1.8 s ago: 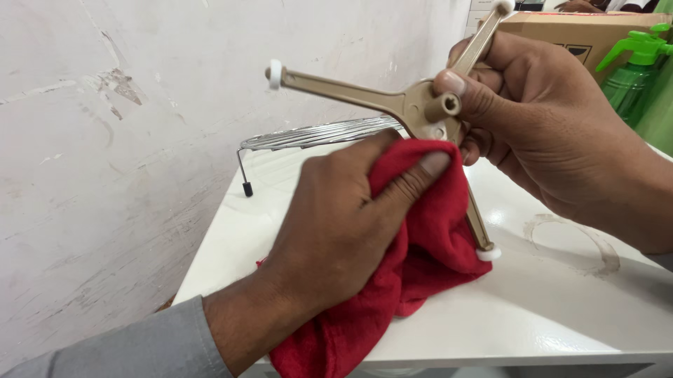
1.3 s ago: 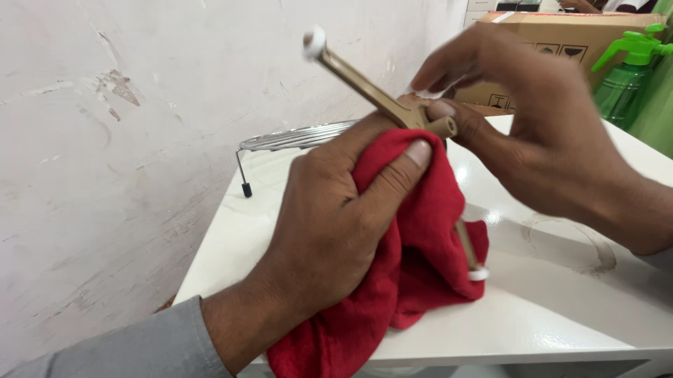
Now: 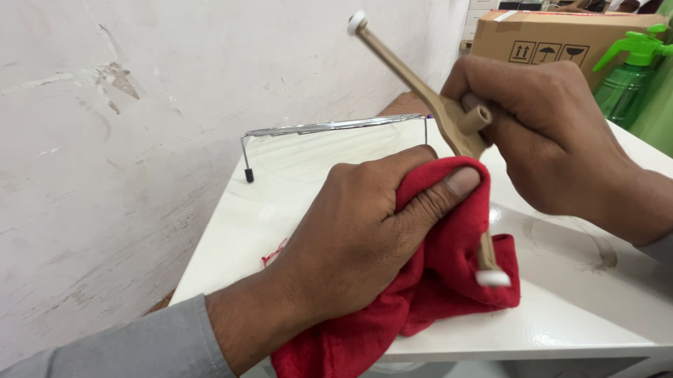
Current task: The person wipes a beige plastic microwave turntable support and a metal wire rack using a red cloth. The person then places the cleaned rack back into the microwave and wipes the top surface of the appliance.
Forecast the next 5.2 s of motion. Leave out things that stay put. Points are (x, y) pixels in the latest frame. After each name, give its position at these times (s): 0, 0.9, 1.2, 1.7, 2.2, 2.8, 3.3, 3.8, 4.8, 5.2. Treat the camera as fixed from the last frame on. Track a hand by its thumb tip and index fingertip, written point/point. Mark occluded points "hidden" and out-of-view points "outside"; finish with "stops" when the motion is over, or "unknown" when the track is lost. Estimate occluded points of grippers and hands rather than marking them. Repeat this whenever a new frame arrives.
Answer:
beige three-armed turntable support: (461, 126) (460, 159) (470, 158) (469, 132) (478, 156) (484, 124) (484, 153) (477, 139) (480, 137) (474, 150)
red cloth: (426, 262) (388, 223) (410, 256) (454, 290) (383, 215) (488, 311) (399, 224) (482, 304) (495, 317) (400, 224)
left hand: (465, 180)/(447, 215) (367, 97)/(400, 157) (429, 154)/(428, 205) (512, 225)/(491, 231) (344, 79)/(401, 122) (517, 259)/(509, 271) (370, 96)/(414, 131) (530, 240)/(503, 255) (546, 242)/(510, 267) (363, 96)/(420, 138)
right hand: (482, 109)/(453, 106) (474, 143)/(452, 142) (475, 148)/(457, 149) (484, 111)/(464, 114) (489, 139)/(470, 142) (471, 104)/(472, 106) (487, 134)/(473, 135) (494, 119)/(471, 115) (471, 124)/(474, 117) (484, 130)/(469, 137)

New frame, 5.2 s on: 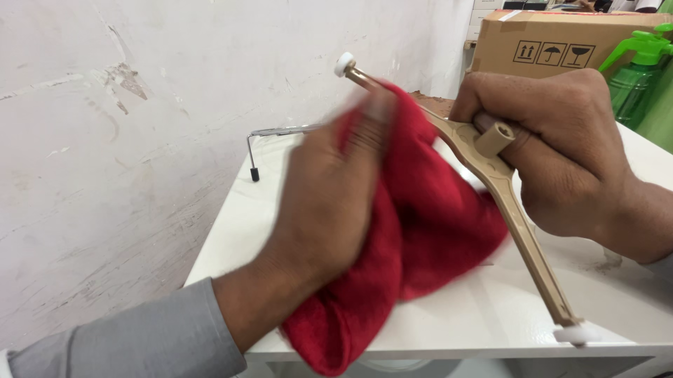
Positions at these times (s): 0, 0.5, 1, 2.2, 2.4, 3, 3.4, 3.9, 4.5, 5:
beige three-armed turntable support: (480, 152) (478, 156) (489, 139) (488, 148) (492, 153) (484, 146) (477, 135) (472, 149) (480, 88) (444, 106)
red cloth: (405, 226) (411, 236) (500, 312) (522, 332) (427, 249) (405, 228) (504, 317) (389, 216) (474, 276) (433, 228)
left hand: (370, 98)/(426, 140) (398, 107)/(429, 161) (542, 246)/(503, 272) (567, 279)/(523, 290) (442, 109)/(469, 159) (419, 98)/(448, 158) (585, 260)/(528, 279) (360, 92)/(406, 148) (504, 187)/(468, 216) (411, 87)/(456, 116)
right hand: (490, 132)/(475, 139) (497, 138)/(471, 138) (488, 115)/(479, 114) (479, 134)/(480, 126) (489, 133)/(476, 134) (494, 128)/(478, 127) (492, 115)/(473, 116) (495, 129)/(467, 127) (503, 64)/(478, 55) (457, 127)/(416, 91)

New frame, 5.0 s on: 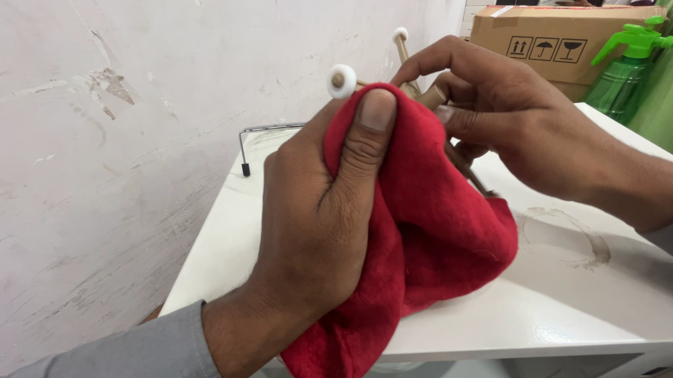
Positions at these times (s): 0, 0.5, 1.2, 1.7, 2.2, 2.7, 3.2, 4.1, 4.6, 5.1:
beige three-armed turntable support: (426, 101) (414, 112) (415, 105) (450, 110) (468, 138) (486, 175) (472, 198) (462, 168) (463, 174) (462, 182)
red cloth: (410, 226) (413, 257) (386, 227) (441, 266) (416, 242) (434, 246) (429, 252) (465, 286) (423, 255) (427, 246)
left hand: (378, 84)/(432, 111) (439, 147)/(430, 183) (337, 89)/(385, 162) (466, 186)/(417, 224) (378, 189)/(383, 148) (430, 194)/(408, 148) (433, 171)/(410, 154) (438, 196)/(407, 197) (434, 184)/(408, 158) (432, 202)/(419, 167)
right hand: (439, 121)/(397, 87) (443, 131)/(396, 99) (444, 104)/(408, 88) (460, 68)/(442, 85) (463, 73)/(450, 107) (467, 96)/(463, 132) (452, 116)/outside (448, 88)/(423, 136) (443, 84)/(437, 143) (431, 106)/(447, 146)

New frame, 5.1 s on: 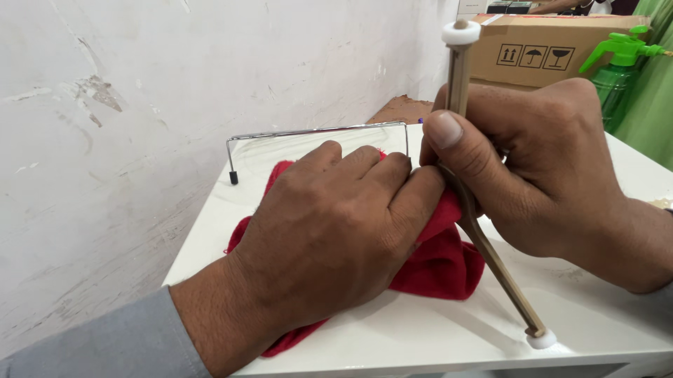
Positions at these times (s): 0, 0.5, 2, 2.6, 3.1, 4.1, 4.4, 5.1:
beige three-armed turntable support: (461, 194) (463, 198) (459, 166) (461, 178) (462, 182) (455, 179) (448, 170) (444, 171)
red cloth: (426, 257) (421, 264) (447, 279) (436, 282) (418, 264) (422, 273) (386, 258) (422, 257)
left hand: (431, 214)/(419, 179) (431, 201)/(411, 181) (441, 193)/(413, 219) (437, 200)/(421, 192) (409, 214)/(429, 188) (415, 201)/(390, 229) (392, 188)/(358, 202) (436, 185)/(410, 195)
right hand: (431, 120)/(445, 159) (433, 119)/(441, 161) (457, 96)/(439, 144) (451, 98)/(439, 141) (445, 101)/(441, 150) (442, 98)/(440, 156) (453, 78)/(436, 133) (431, 102)/(428, 156)

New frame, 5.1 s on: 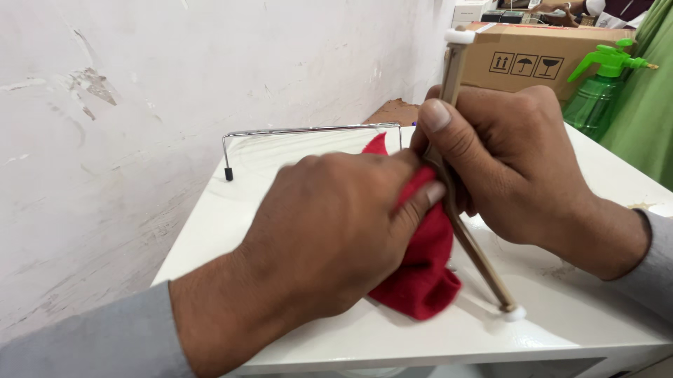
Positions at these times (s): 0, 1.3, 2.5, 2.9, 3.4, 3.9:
beige three-armed turntable support: (442, 173) (476, 131) (513, 169) (512, 167) (495, 175) (452, 119)
red cloth: (419, 257) (447, 246) (428, 243) (428, 231) (447, 244) (401, 223)
left hand: (434, 186)/(407, 196) (418, 145)/(398, 199) (371, 110)/(396, 167) (364, 105)/(401, 168) (400, 125)/(404, 186) (338, 92)/(350, 121)
right hand: (431, 105)/(427, 158) (467, 65)/(460, 119) (459, 110)/(395, 155) (452, 105)/(422, 161) (461, 147)/(414, 139) (465, 105)/(403, 101)

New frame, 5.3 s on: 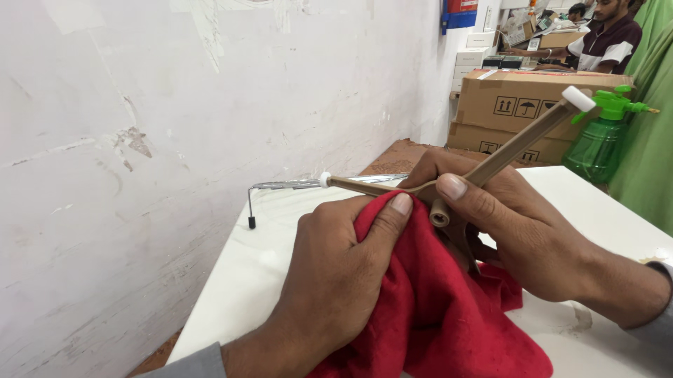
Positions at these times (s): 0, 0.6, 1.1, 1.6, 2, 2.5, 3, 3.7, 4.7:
beige three-armed turntable support: (440, 205) (443, 204) (447, 197) (444, 197) (450, 182) (429, 190) (429, 189) (437, 173) (450, 157)
red cloth: (431, 305) (429, 303) (402, 284) (409, 285) (446, 318) (443, 312) (445, 314) (456, 325) (453, 326)
left hand: (404, 199)/(400, 248) (395, 191)/(389, 244) (349, 165)/(360, 227) (356, 168)/(365, 226) (439, 232)/(419, 261) (424, 223)/(412, 255) (436, 230)/(422, 259) (435, 267)/(416, 287) (435, 268)/(421, 285)
right hand: (453, 171)/(415, 207) (456, 170)/(414, 190) (468, 163)/(425, 192) (467, 162)/(420, 189) (472, 141)/(414, 165) (442, 172)/(394, 201) (448, 170)/(405, 173) (455, 147)/(405, 176) (473, 129)/(417, 152)

